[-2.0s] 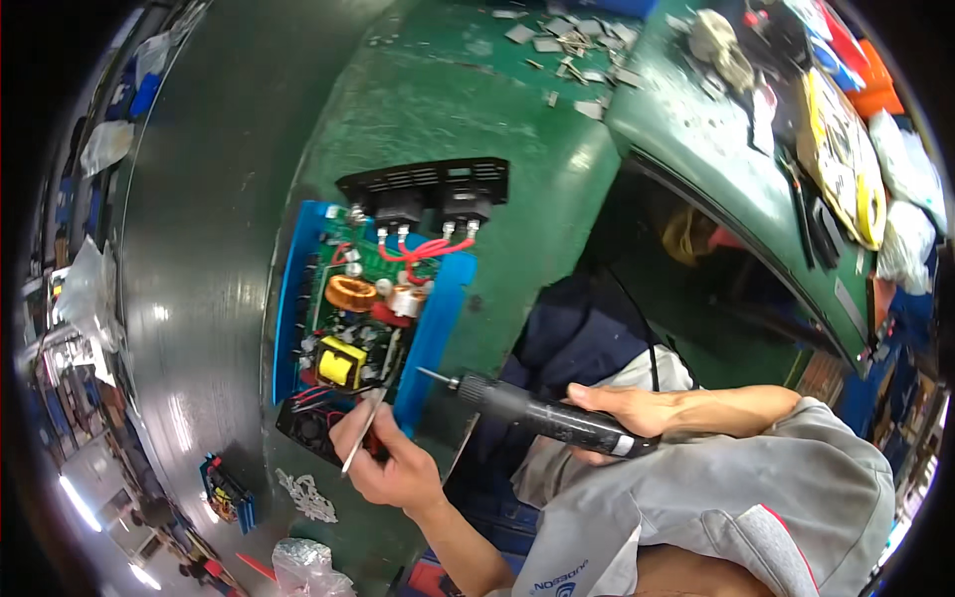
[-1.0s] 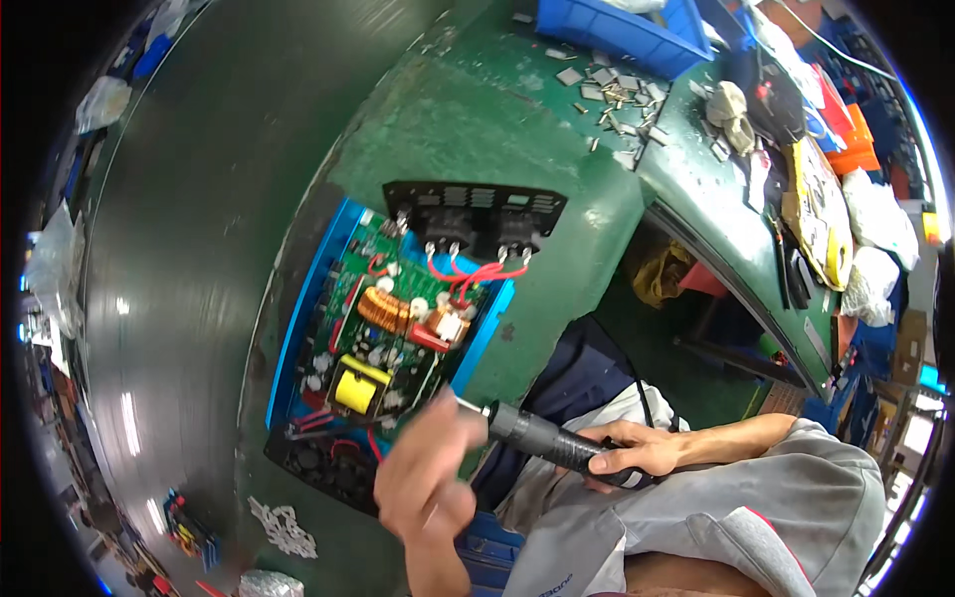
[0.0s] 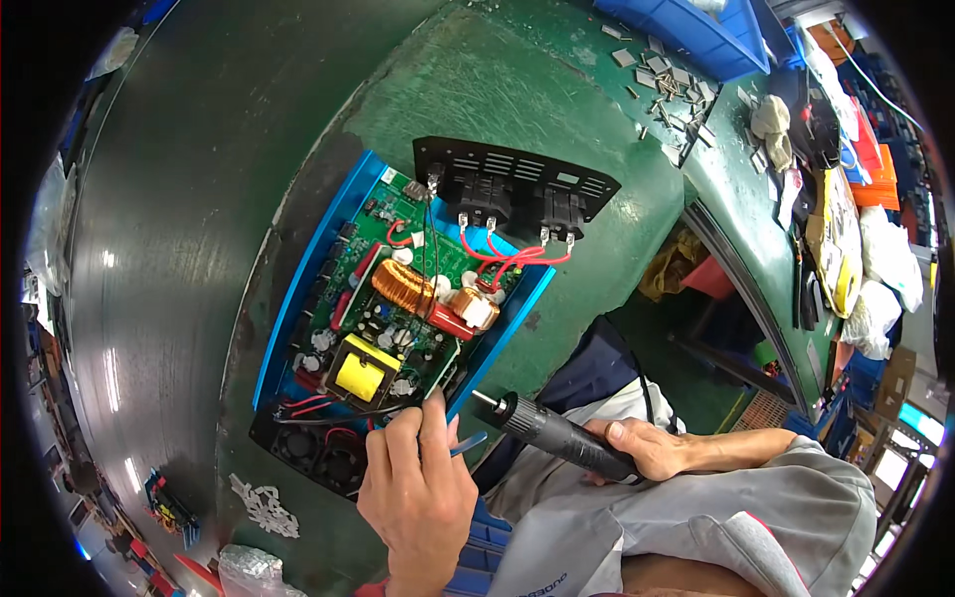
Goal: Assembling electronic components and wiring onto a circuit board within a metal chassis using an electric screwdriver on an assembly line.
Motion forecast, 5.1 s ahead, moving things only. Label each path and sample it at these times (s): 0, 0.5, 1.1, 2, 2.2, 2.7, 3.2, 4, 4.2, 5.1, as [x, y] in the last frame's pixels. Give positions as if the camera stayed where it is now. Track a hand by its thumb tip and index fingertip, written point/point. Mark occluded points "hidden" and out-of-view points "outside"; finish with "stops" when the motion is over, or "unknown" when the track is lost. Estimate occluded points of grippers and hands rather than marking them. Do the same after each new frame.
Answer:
blue metal chassis with circuit board: [397, 318] [397, 318] [407, 341] [392, 344] [396, 343] [393, 313] stops
black electric screwdriver: [561, 437] [583, 414] [679, 299] [663, 279] [666, 279] [629, 133] [595, 94] stops
metal tweezers: [464, 446] [455, 451] [435, 481] [408, 517] [410, 525] [366, 563] hidden hidden hidden [392, 465]
left hand: [441, 426]/[428, 400] [442, 422]/[427, 404] [420, 465]/[398, 461] [404, 477]/[374, 480] [406, 478]/[383, 480] [333, 532]/[326, 531] [294, 527]/[282, 526] [389, 502]/[383, 498] [372, 533]/[370, 502] [396, 462]/[382, 448]
right hand: [609, 423]/[572, 459] [629, 409]/[589, 418] [703, 338]/[643, 318] [672, 325]/[635, 295] [672, 328]/[641, 295] [656, 196]/[663, 139] [654, 207]/[642, 172] [423, 528]/[397, 505] [444, 489]/[424, 466] [493, 411]/[474, 396]

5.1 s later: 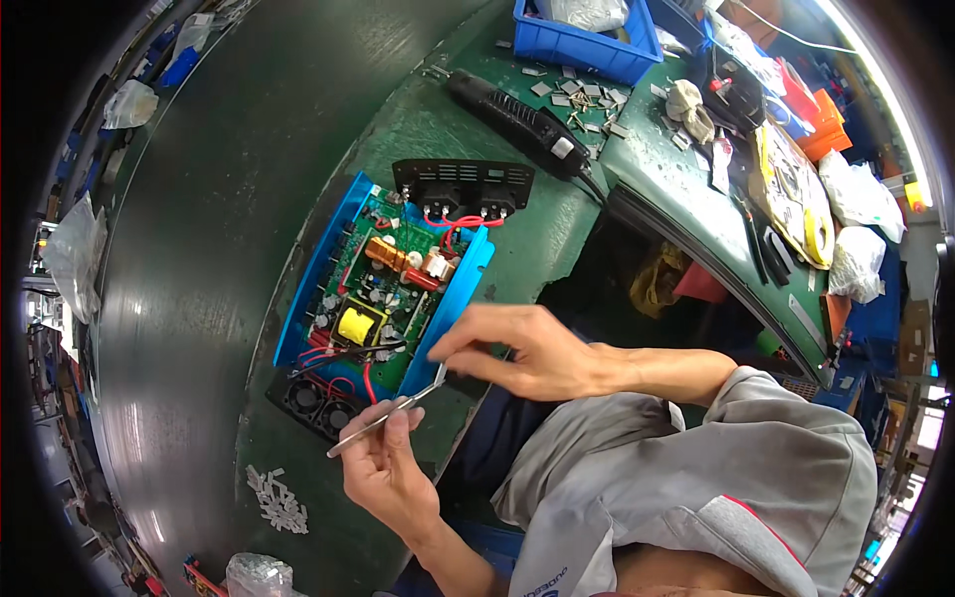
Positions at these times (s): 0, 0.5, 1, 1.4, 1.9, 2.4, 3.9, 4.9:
black electric screwdriver: [516, 122] [526, 135] [519, 403] [511, 413] [505, 416] [504, 411] [534, 417] [537, 417]
metal tweezers: [382, 419] [365, 418] [335, 419] [326, 418] [326, 422] [328, 419] [332, 441] [427, 427]
small gray metal clamp bar: [440, 375] [399, 361] hidden hidden hidden hidden hidden hidden
left hand: [384, 414]/[375, 407] [372, 402]/[362, 402] [347, 397]/[334, 395] [341, 395]/[326, 393] [341, 398]/[327, 393] [342, 396]/[328, 393] [352, 424]/[355, 390] [410, 403]/[401, 373]
right hand: [458, 357]/[441, 343] [556, 184]/[575, 135] [570, 440]/[548, 403] [559, 441]/[533, 398] [558, 446]/[530, 404] [542, 436]/[527, 403] [572, 402]/[554, 446] [563, 391]/[537, 457]

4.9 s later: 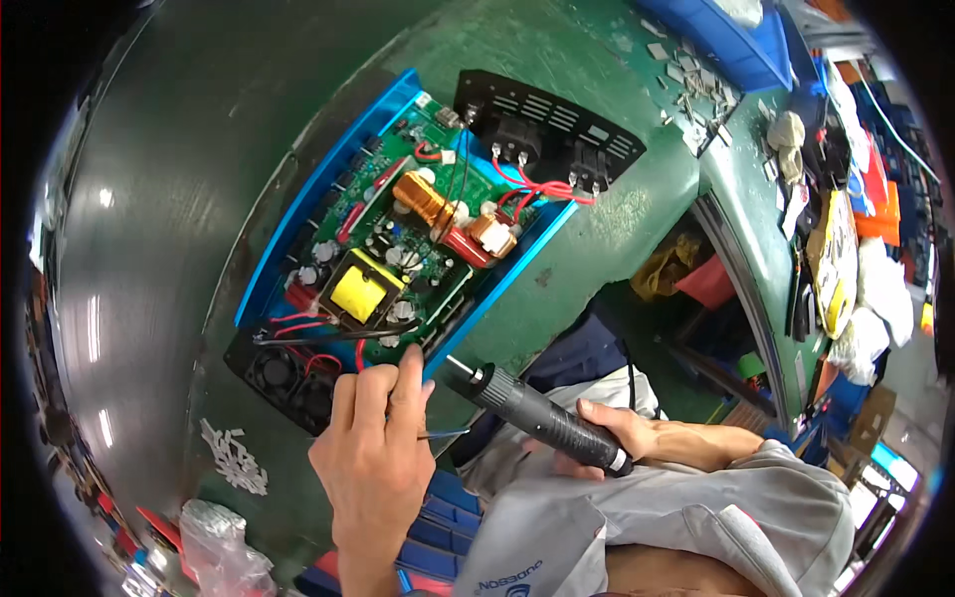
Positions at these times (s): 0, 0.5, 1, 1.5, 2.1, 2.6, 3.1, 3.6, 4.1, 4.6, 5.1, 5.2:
blue metal chassis with circuit board: [406, 246] [395, 253] [428, 296] [399, 287] [381, 264] stops
black electric screwdriver: [546, 421] [586, 404] [665, 240] [646, 159] [646, 159] [646, 159] [646, 159] [646, 159] [646, 159] [608, 307] [548, 377] [561, 374]
metal tweezers: [436, 434] [323, 199] [382, 321] [446, 425] hidden hidden hidden [395, 397] [374, 395] [335, 363] [318, 353] [317, 352]
small gray metal clamp bar: hidden hidden hidden hidden hidden hidden hidden [487, 347] [447, 325] hidden hidden hidden
left hand: [415, 399]/[411, 366] [326, 178]/[288, 220] [349, 348]/[391, 387] [399, 381]/[460, 355] [301, 460]/[306, 441] [274, 447]/[266, 441] [412, 454]/[423, 405] [397, 400]/[378, 373] [383, 387]/[366, 373] [350, 344]/[329, 343] [340, 329]/[305, 326] [341, 328]/[305, 324]
right hand: [580, 400]/[530, 454] [636, 413]/[580, 393] [676, 295]/[645, 267] [642, 260]/[633, 211] [577, 267]/[564, 240] [553, 309]/[538, 293] [505, 369]/[496, 354] [507, 345]/[482, 327] [644, 190]/[661, 152] [612, 371]/[602, 345] [583, 403]/[557, 384] [598, 390]/[566, 383]

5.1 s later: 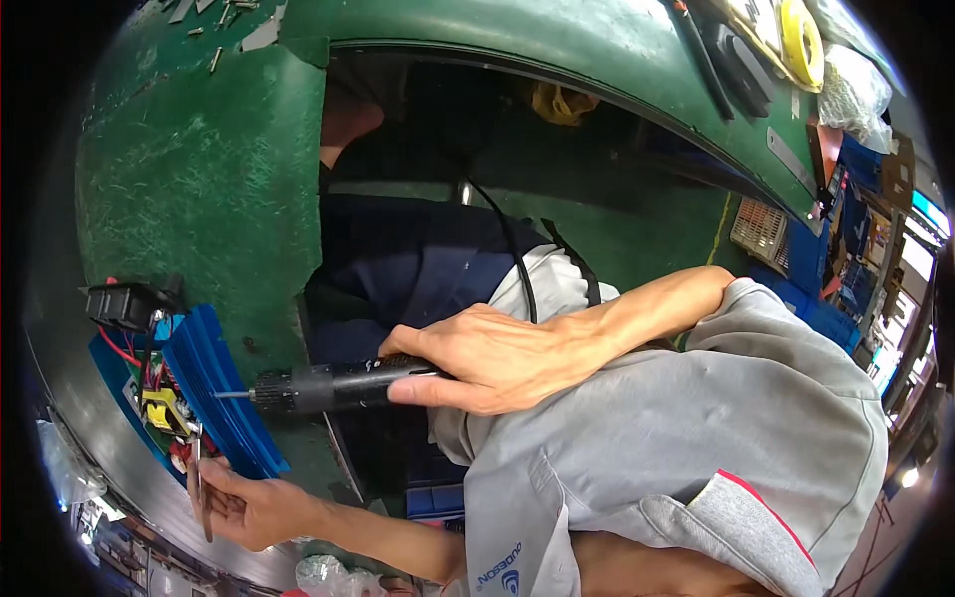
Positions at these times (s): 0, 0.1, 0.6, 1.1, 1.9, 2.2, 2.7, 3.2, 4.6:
black electric screwdriver: [355, 385] [353, 384] [344, 385] [342, 382] [384, 363] [383, 357] [401, 331] [419, 271] [361, 432]
metal tweezers: [201, 485] [200, 485] [202, 489] [203, 484] [220, 476] [237, 463] [269, 440] [281, 505] [283, 521]
left hand: [196, 467]/[188, 472] [196, 465]/[187, 470] [195, 465]/[187, 468] [195, 459]/[187, 463] [211, 477]/[207, 461] [232, 436]/[207, 421] [238, 417]/[209, 402] [269, 520]/[259, 518] [222, 485]/[213, 474]
right hand: [396, 402]/[398, 361] [393, 389]/[397, 363] [390, 392]/[391, 358] [389, 387]/[391, 357] [406, 355]/[414, 383] [417, 367]/[429, 364] [402, 291]/[416, 349] [450, 250]/[438, 280] [385, 429]/[391, 409]

